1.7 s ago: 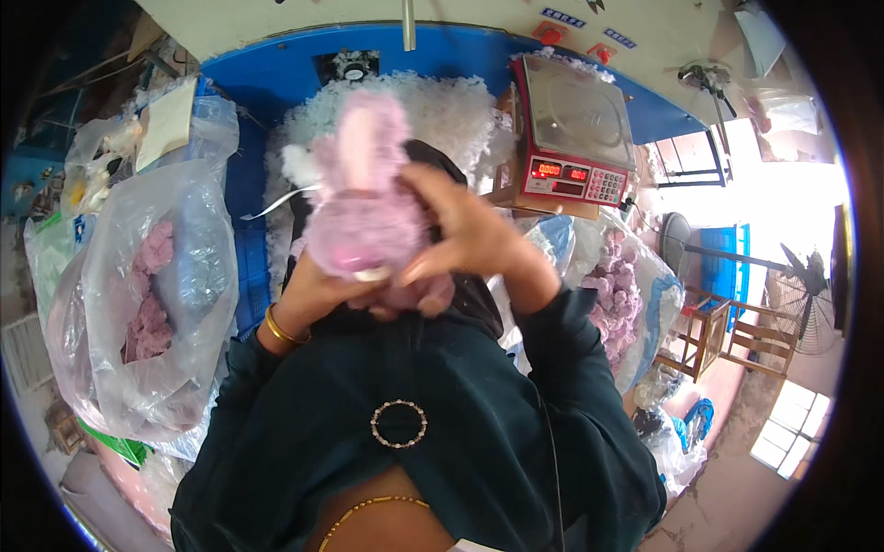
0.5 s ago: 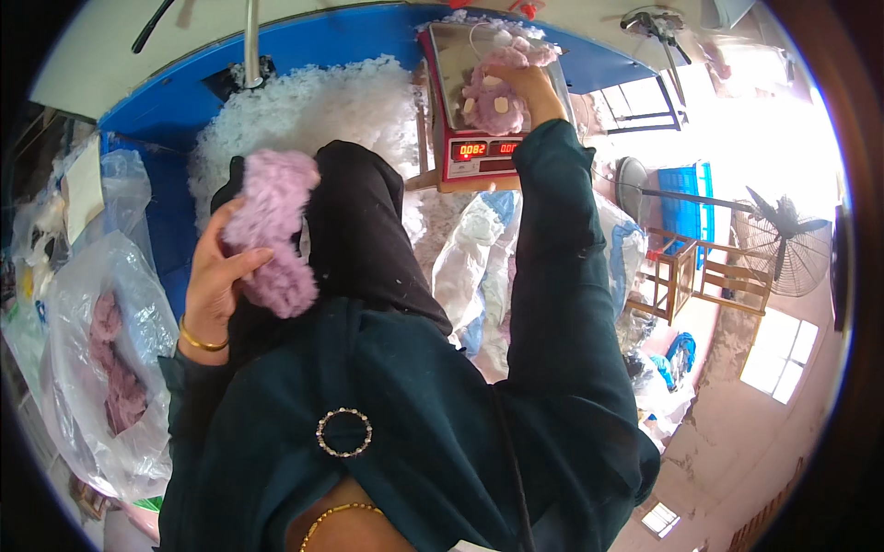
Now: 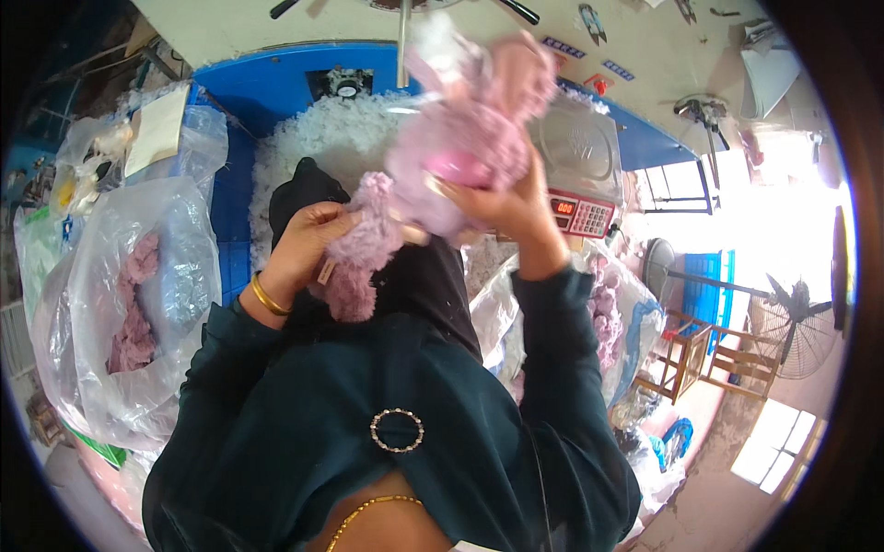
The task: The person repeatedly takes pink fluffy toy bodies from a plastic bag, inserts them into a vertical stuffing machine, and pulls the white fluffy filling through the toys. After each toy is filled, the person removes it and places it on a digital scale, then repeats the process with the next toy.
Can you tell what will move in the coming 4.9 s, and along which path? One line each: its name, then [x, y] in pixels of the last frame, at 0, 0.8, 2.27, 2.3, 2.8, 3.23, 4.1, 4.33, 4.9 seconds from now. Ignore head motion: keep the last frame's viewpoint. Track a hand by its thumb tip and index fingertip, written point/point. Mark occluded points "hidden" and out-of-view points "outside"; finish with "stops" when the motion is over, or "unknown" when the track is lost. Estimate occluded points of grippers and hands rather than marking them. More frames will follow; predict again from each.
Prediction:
pink plush bunny toy: [456, 159] [408, 99] hidden hidden hidden hidden hidden hidden hidden
pink plush bunny toy: [359, 248] [369, 230] [424, 172] [420, 174] [399, 111] [395, 71] [424, 88] [425, 60] [410, 96]
left hand: [353, 220]/[358, 218] [408, 149]/[404, 123] [376, 173]/[389, 167] [377, 169]/[387, 162] [389, 96]/[392, 83] [388, 55]/[406, 52] [409, 107]/[401, 85] [421, 95]/[398, 70] [387, 101]/[385, 102]
right hand: [447, 181]/[471, 111] [400, 70]/[425, 36] [405, 179]/[393, 151] [407, 178]/[395, 149] [429, 95]/[428, 82] [410, 42]/[419, 24] [412, 64]/[421, 57] [429, 1]/[433, 11] [438, 88]/[416, 85]

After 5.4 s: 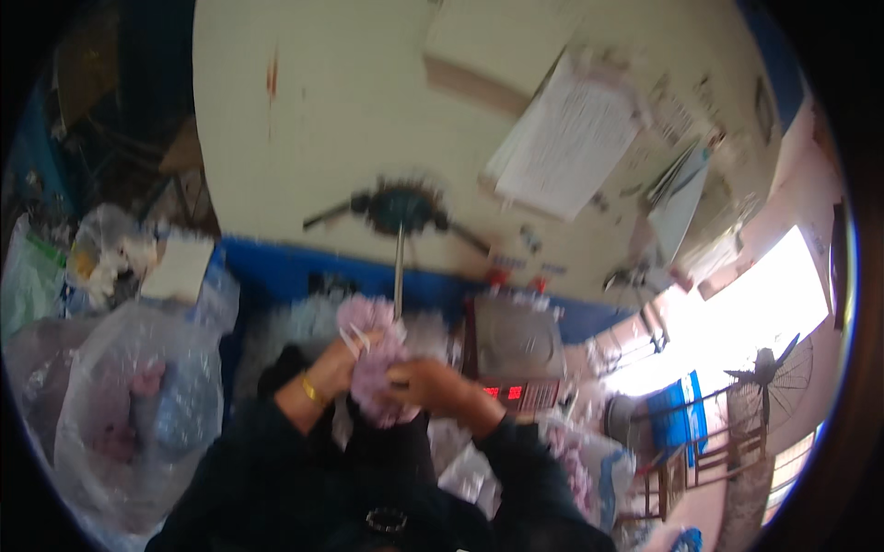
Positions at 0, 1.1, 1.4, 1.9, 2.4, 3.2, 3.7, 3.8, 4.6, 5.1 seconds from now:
pink plush bunny toy: [376, 362] [384, 278] [378, 305] [373, 301] [385, 262] [377, 288] [404, 312] [400, 302] [369, 300] [389, 314]
left hand: [377, 331]/[391, 332] [368, 285]/[371, 302] [400, 346]/[392, 341] [386, 322]/[389, 307] [389, 318]/[394, 301] [373, 310]/[382, 288] [394, 289]/[415, 300] [404, 290]/[416, 297] [395, 331]/[386, 297] [405, 345]/[398, 310]
right hand: [379, 394]/[397, 385] [389, 247]/[399, 253] [390, 273]/[400, 280] [388, 275]/[398, 283] [400, 271]/[412, 279] [389, 275]/[406, 286] [420, 285]/[428, 295] [425, 290]/[420, 271] [370, 334]/[397, 278] [380, 341]/[404, 293]

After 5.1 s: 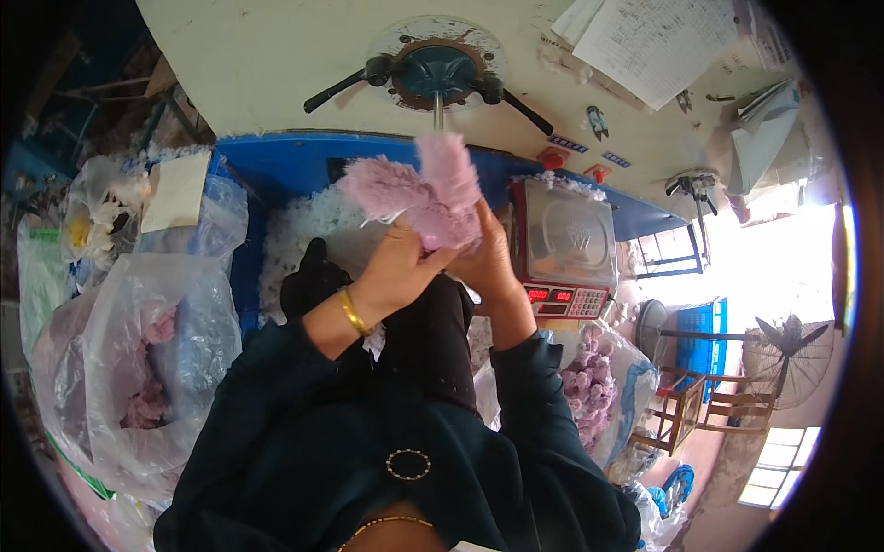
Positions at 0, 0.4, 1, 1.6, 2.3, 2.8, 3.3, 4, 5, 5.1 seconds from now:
pink plush bunny toy: [428, 210] [437, 193] [427, 219] [573, 245] [524, 242] hidden hidden hidden hidden hidden
pink plush bunny toy: hidden hidden hidden [156, 319] [251, 312] [385, 275] [421, 249] [429, 281] [430, 224] [423, 216]
left hand: [449, 250]/[441, 205] [443, 219]/[425, 172] [410, 255]/[395, 208] [156, 321]/[140, 314] [230, 311]/[238, 289] [368, 280]/[376, 252] [388, 302]/[402, 292] [416, 319]/[417, 301] [417, 218]/[424, 193] [407, 193]/[431, 169]
right hand: [418, 244]/[448, 182] [417, 216]/[437, 164] [408, 252]/[439, 195] [588, 223]/[603, 230] [528, 258]/[538, 239] [440, 368]/[415, 325] [424, 274]/[428, 248] [430, 323]/[431, 297] [445, 232]/[454, 208] [441, 219]/[454, 200]

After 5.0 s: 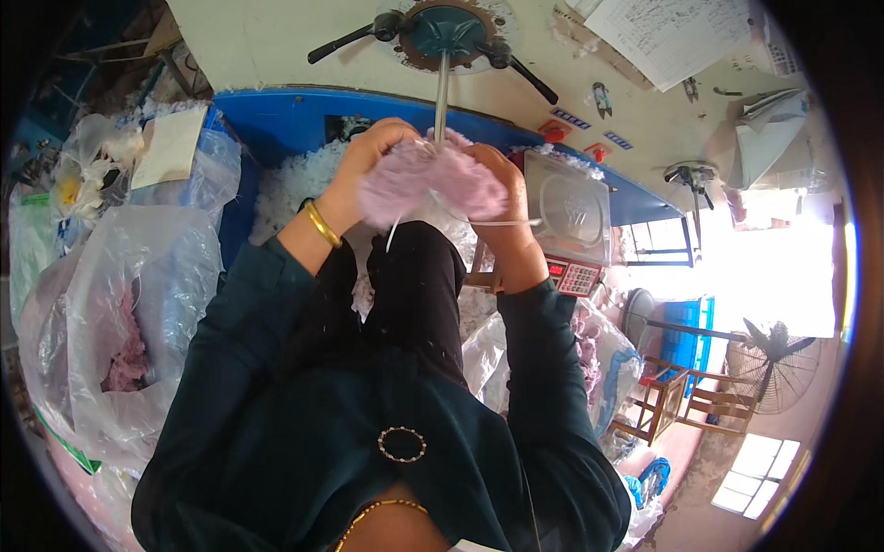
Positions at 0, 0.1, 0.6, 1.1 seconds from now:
pink plush bunny toy: [428, 179] [421, 170] [435, 125] [472, 154]
left hand: [415, 172]/[425, 148] [407, 146]/[433, 125] [416, 107]/[432, 117] [420, 183]/[421, 144]
right hand: [443, 188]/[454, 164] [440, 175]/[454, 157] [454, 73]/[464, 73] [439, 147]/[456, 141]

